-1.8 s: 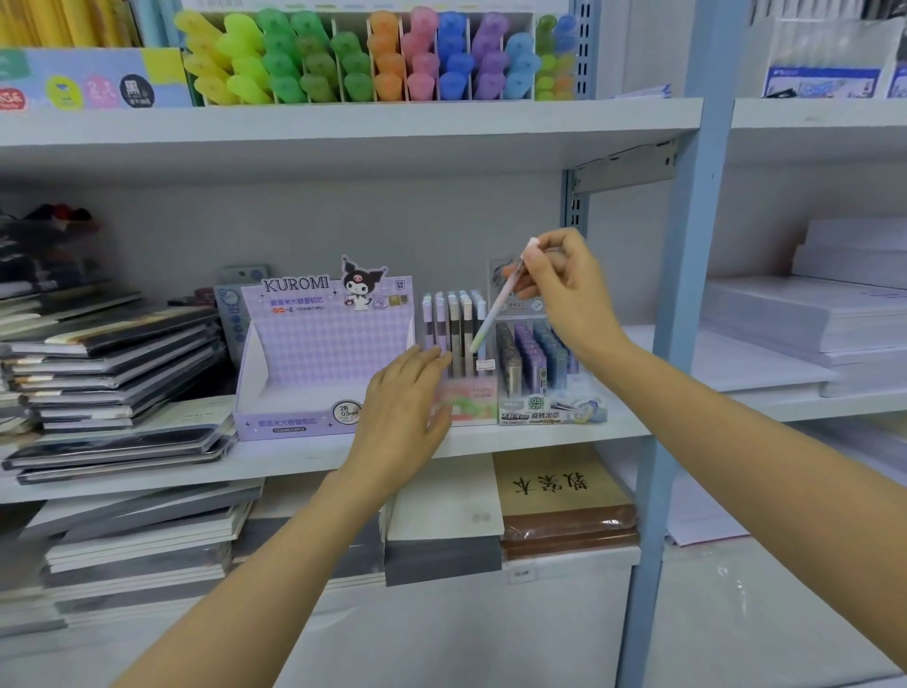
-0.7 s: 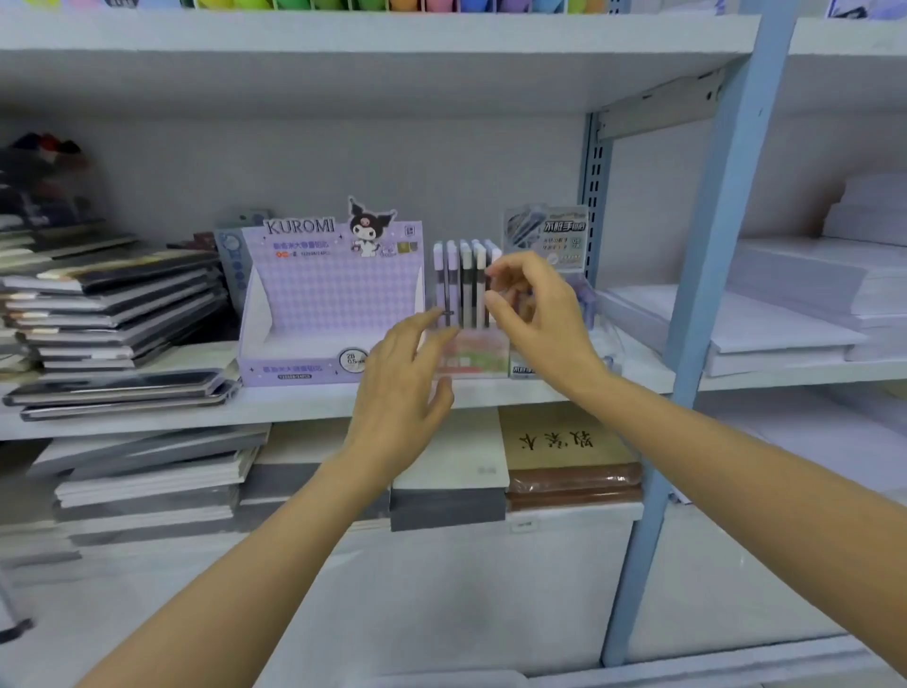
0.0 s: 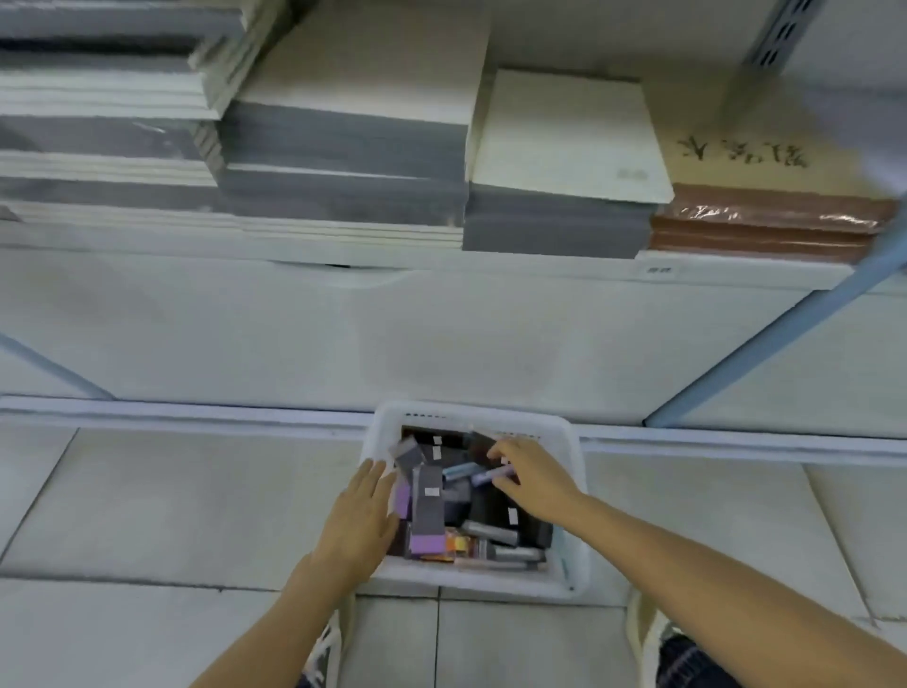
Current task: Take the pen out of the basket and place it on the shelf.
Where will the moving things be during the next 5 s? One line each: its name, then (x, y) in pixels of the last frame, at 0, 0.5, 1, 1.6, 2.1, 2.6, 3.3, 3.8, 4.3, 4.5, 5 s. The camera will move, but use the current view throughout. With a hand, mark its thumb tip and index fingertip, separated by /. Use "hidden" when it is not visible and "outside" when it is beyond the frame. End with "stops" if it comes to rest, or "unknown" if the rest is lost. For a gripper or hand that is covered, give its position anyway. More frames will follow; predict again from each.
purple pencil-lead case: (492, 475) (479, 473) (430, 488) (435, 507) (444, 468) (394, 394) hidden hidden hidden hidden hidden
silver pencil-lead case: (490, 532) (490, 532) (490, 531) (497, 562) (531, 527) (574, 481) outside hidden hidden hidden hidden
silver pencil-lead case: (519, 553) (519, 553) hidden hidden hidden (526, 417) outside hidden hidden hidden outside
pale pink pen: (490, 563) (490, 563) (490, 563) (495, 573) (495, 481) (476, 399) outside hidden outside outside outside
left hand: (398, 497)/(396, 453) (408, 499)/(407, 479) (436, 474)/(448, 485) (448, 504)/(454, 517) (474, 466)/(473, 465) (420, 375)/(423, 397) outside outside outside outside outside
right hand: (493, 474)/(490, 454) (487, 480)/(490, 472) (481, 558)/(482, 518) (474, 588)/(488, 562) (464, 494)/(469, 495) (503, 436)/(500, 438) unknown

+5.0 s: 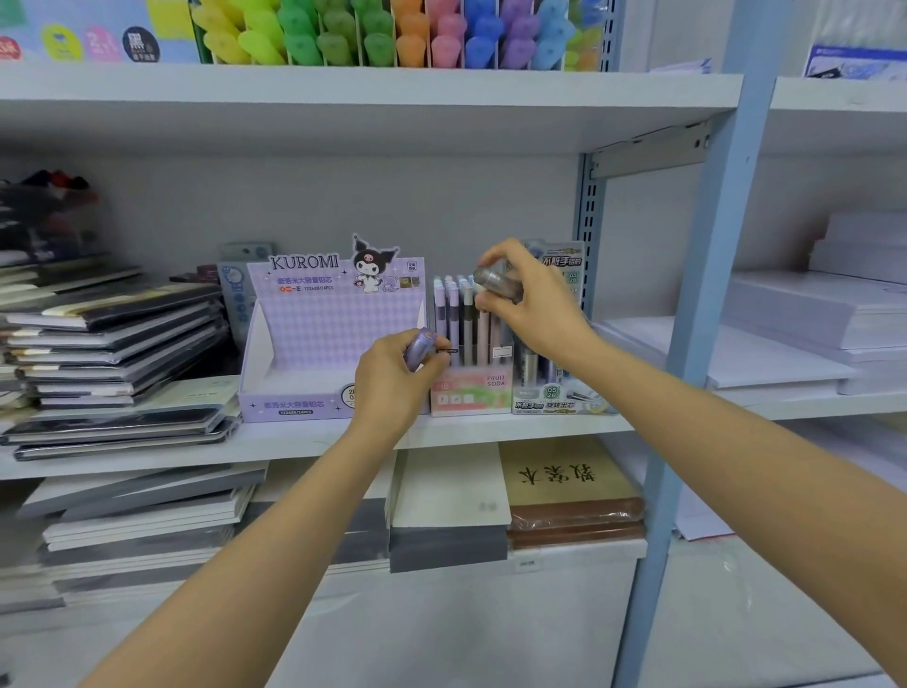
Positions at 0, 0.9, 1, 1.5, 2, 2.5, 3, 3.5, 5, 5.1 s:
purple pencil-lead case: (418, 350) (485, 335) (505, 349) (551, 378) (532, 348) (524, 362) (515, 365) (520, 367) (540, 371) (541, 373)
silver pencil-lead case: hidden (641, 410) (649, 410) (610, 378) (581, 379) (633, 325) (598, 346) hidden hidden hidden
silver pencil-lead case: (497, 282) (539, 351) (543, 363) (565, 424) (536, 322) (541, 335) (540, 353) (559, 362) (602, 349) (607, 349)
left hand: (443, 351)/(448, 347) (525, 328)/(520, 345) (550, 346)/(527, 371) (592, 378)/(582, 396) (570, 344)/(557, 366) (555, 364)/(556, 368) (556, 368)/(525, 361) (562, 374)/(546, 360) (553, 371)/(562, 366) (552, 379)/(559, 372)
right hand: (475, 297)/(480, 274) (554, 347)/(543, 346) (554, 347)/(550, 345) (619, 291)/(601, 299) (595, 382)/(582, 370) (630, 321)/(634, 290) (588, 345)/(608, 325) (603, 316)/(592, 310) (595, 346)/(601, 321) (597, 348)/(608, 326)

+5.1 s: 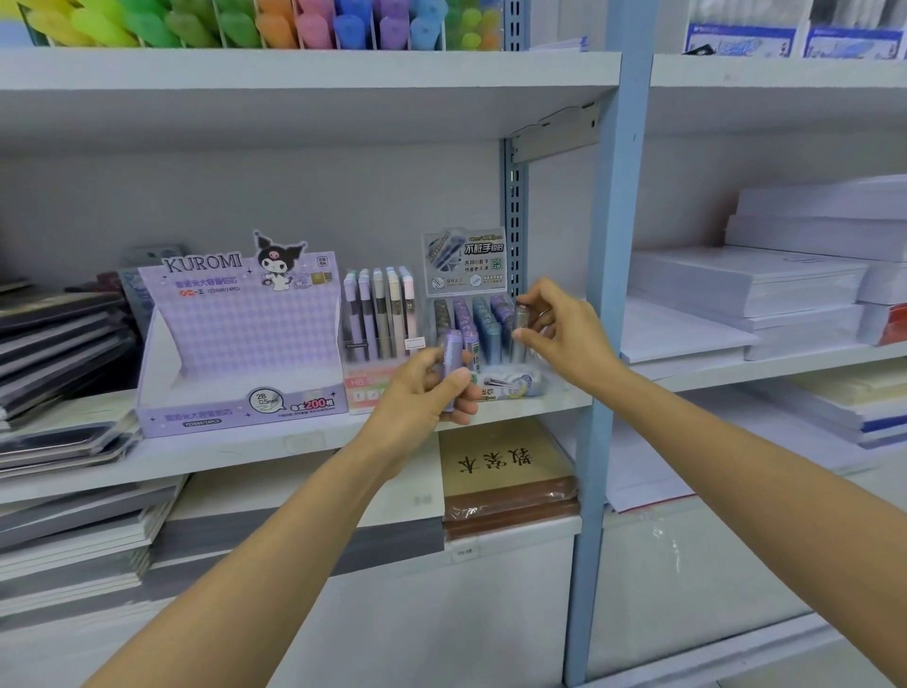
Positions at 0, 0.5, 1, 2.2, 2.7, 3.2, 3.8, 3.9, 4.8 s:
purple pencil-lead case: (452, 362) (466, 359) (529, 328) hidden hidden hidden hidden hidden hidden
left hand: (463, 367)/(470, 359) (478, 380)/(462, 369) (488, 399)/(494, 356) (477, 444)/(486, 384) outside outside outside outside outside
right hand: (513, 333)/(522, 310) (512, 321)/(508, 304) (547, 300)/(542, 289) (510, 373)/(508, 360) outside/(471, 687) outside outside outside outside

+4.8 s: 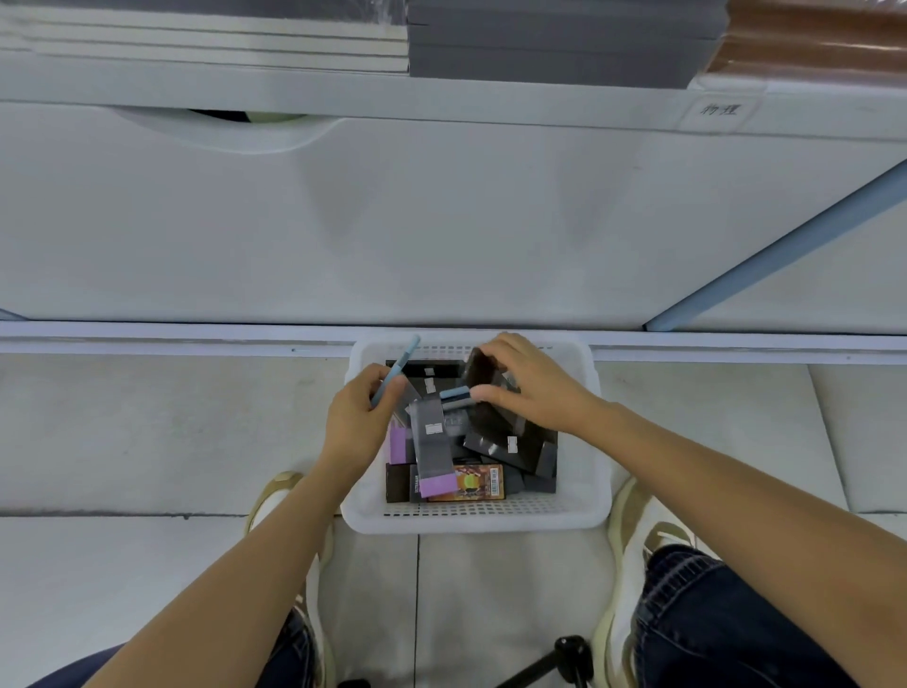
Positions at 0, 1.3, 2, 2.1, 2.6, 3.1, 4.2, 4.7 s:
light blue pen: (395, 370) (467, 360) (423, 366) (423, 366) (411, 331) (374, 86) hidden hidden
light blue pen: (455, 393) (451, 388) (418, 371) (418, 371) (406, 341) (354, 112) hidden hidden
grey pen: (458, 404) (455, 365) (414, 374) (412, 374) (397, 342) (335, 125) hidden hidden
pink and mint pen: hidden hidden (473, 402) (469, 403) (466, 367) (644, 67) hidden hidden
black packaging box: (482, 373) hidden hidden hidden (496, 427) (496, 427) hidden hidden
left hand: (401, 374)/(401, 391) (480, 391)/(469, 379) (430, 376)/(427, 393) (430, 375)/(427, 393) (442, 345)/(439, 360) (475, 150)/(465, 191) unknown
right hand: (470, 390)/(471, 359) (459, 370)/(452, 363) (480, 387)/(482, 375) (475, 395)/(469, 384) (457, 370)/(451, 364) outside/(676, 28) unknown

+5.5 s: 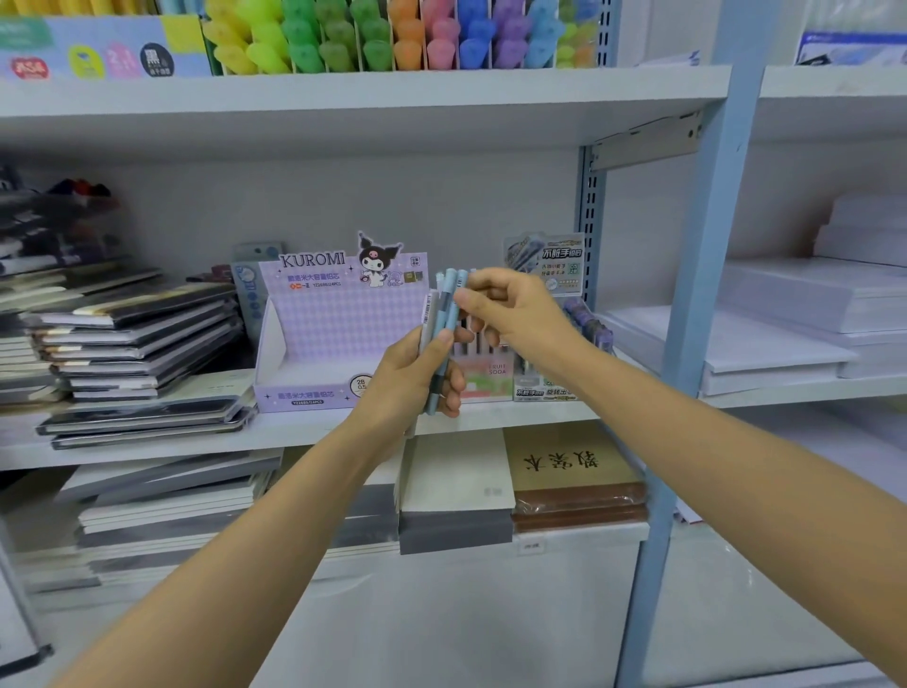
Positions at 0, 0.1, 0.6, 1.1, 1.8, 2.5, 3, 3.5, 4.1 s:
light blue pen: (451, 326) (461, 318) (457, 361) (469, 394) (470, 313) (458, 312) (442, 313) stops
light blue pen: (442, 319) (438, 312) (354, 298) (424, 308) (408, 305) (427, 313) (463, 277) (458, 306) (455, 314)
grey pen: (428, 326) (423, 324) (343, 311) (410, 318) (392, 315) (391, 332) (398, 320) (389, 327) (396, 346)
left hand: (449, 327)/(469, 339) (442, 326)/(460, 341) (405, 310)/(403, 319) (458, 345)/(454, 354) (407, 326)/(427, 340) (417, 334)/(428, 354) (404, 322)/(431, 352) (390, 340)/(413, 351) (401, 354)/(409, 356)
right hand: (458, 294)/(452, 289) (472, 282)/(467, 285) (468, 370)/(446, 354) (450, 314)/(443, 307) (481, 274)/(475, 282) (462, 276)/(458, 277) (500, 240)/(487, 246) (462, 281)/(458, 286) (444, 290)/(446, 280)

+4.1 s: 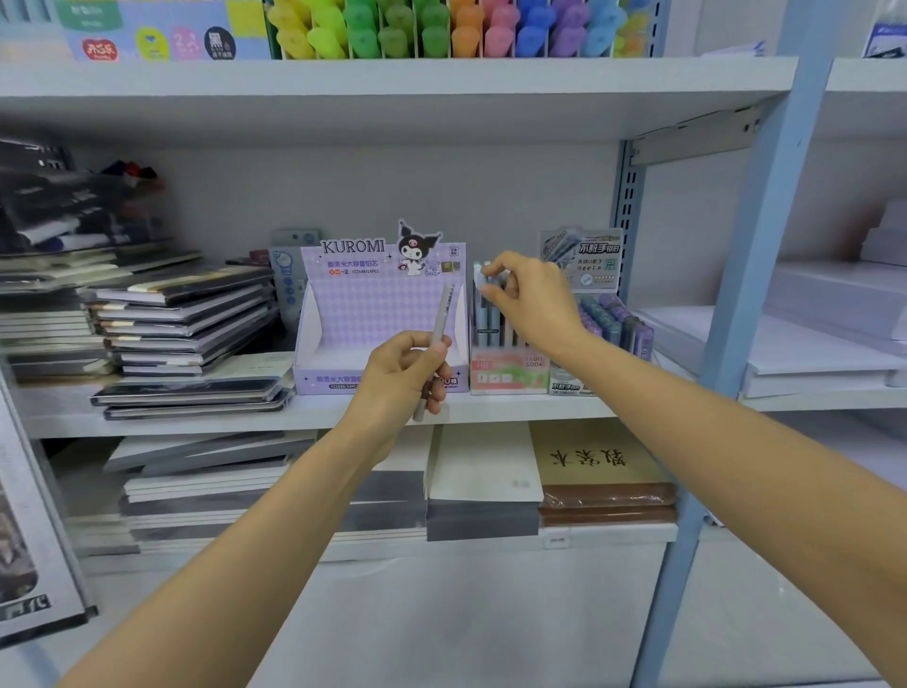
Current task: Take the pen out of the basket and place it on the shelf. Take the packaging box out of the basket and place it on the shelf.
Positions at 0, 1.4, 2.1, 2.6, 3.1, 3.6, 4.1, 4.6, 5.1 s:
grey pen: (438, 333) (560, 307) (542, 298) hidden hidden hidden hidden hidden hidden
left hand: (443, 342)/(450, 345) (527, 348)/(520, 314) (513, 400)/(509, 322) (467, 422)/(477, 373) outside outside outside outside outside
right hand: (485, 280)/(486, 270) (585, 254)/(575, 251) (546, 275)/(538, 275) (515, 348)/(508, 332) outside outside outside outside outside

